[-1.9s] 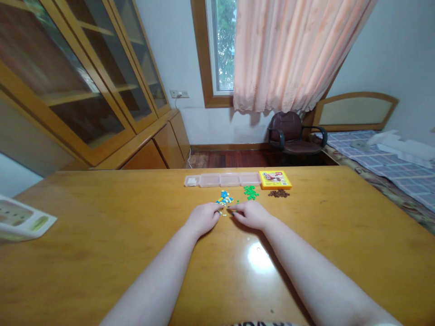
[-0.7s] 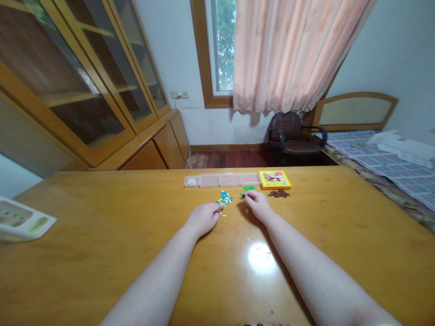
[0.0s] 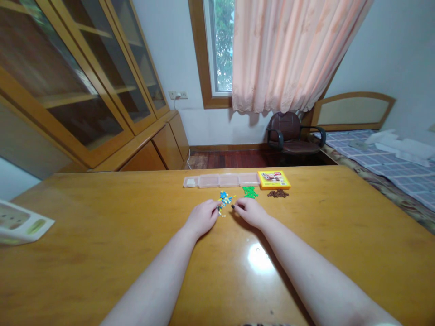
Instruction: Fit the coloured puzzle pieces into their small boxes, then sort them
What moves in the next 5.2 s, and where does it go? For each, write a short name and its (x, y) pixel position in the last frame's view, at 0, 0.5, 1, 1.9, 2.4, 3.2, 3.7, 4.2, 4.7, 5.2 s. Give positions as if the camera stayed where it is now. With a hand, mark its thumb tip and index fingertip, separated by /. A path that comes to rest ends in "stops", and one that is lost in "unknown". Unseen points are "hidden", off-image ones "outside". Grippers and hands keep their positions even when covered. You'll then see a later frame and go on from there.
pile of blue, yellow and white puzzle pieces: (224, 199) (224, 199) (223, 201) (222, 201) (225, 200) (228, 207) (231, 212) stops
left hand: (217, 210)/(224, 205) (216, 208)/(223, 204) (215, 206)/(221, 201) (213, 205)/(218, 198) (224, 208)/(223, 192) (237, 211)/(240, 198) (226, 202)/(230, 193) (218, 203)/(223, 201) (217, 208)/(225, 208) (216, 204)/(223, 204)
right hand: (234, 206)/(237, 210) (259, 184)/(259, 190) (255, 187)/(253, 194) (257, 189)/(254, 195) (232, 212)/(228, 195) (242, 195)/(240, 188) (240, 196)/(237, 191) (241, 202)/(234, 199) (239, 198)/(236, 202) (238, 205)/(234, 207)

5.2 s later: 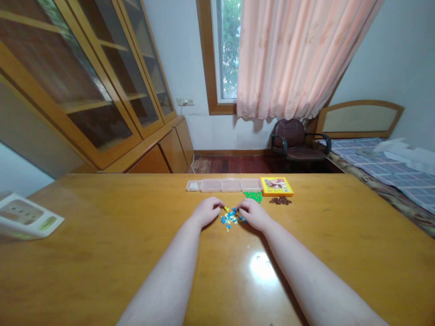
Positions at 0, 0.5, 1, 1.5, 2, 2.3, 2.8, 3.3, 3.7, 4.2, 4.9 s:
right hand: (240, 211)/(236, 213) (238, 211)/(235, 216) (240, 208)/(239, 213) (239, 210)/(234, 207) (239, 212)/(233, 213) (239, 213)/(232, 209) (240, 209)/(235, 210) (238, 207)/(240, 216) (239, 208)/(238, 217) (237, 209)/(238, 218) (234, 217)/(238, 225)

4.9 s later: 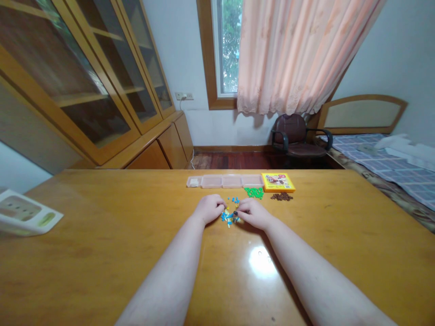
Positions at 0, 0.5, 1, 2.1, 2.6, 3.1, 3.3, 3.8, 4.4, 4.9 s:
left hand: (222, 207)/(227, 209) (224, 210)/(228, 214) (222, 207)/(227, 208) (222, 208)/(228, 210) (224, 209)/(231, 207) (221, 204)/(227, 204) (222, 206)/(229, 204) (230, 214)/(238, 214) stops
right hand: (235, 213)/(240, 221) (234, 211)/(240, 219) (233, 214)/(234, 218) (240, 200)/(241, 210) (240, 200)/(241, 211) (239, 202)/(240, 210) (238, 202)/(240, 210) (243, 197)/(248, 211) stops

